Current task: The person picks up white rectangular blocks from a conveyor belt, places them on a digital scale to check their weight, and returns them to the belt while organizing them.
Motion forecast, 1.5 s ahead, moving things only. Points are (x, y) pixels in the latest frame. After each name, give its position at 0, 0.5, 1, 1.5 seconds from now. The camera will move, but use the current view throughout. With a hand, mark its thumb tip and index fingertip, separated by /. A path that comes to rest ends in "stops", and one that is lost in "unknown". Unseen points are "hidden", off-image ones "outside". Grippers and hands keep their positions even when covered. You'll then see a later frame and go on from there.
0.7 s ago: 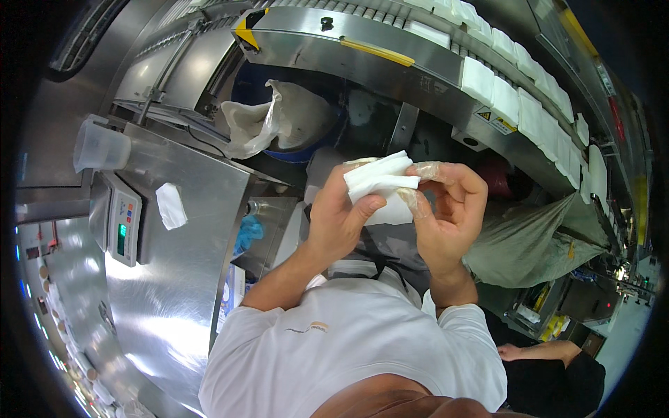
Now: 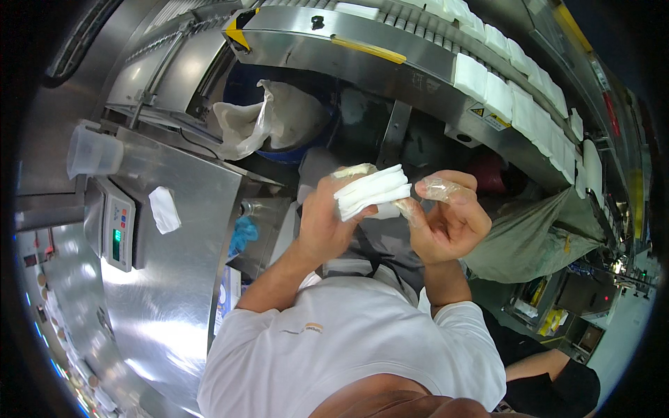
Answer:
stack of white folded wipes: (372, 192) (370, 190) (357, 172) (284, 257)
single white folded wipe: hidden hidden (384, 213) (257, 188)
left hand: (376, 210)/(361, 172) (368, 189)/(370, 161) (362, 198)/(352, 153) (283, 261)/(276, 239)
right hand: (400, 199)/(447, 193) (406, 187)/(433, 167) (401, 208)/(438, 210) (225, 164)/(202, 144)

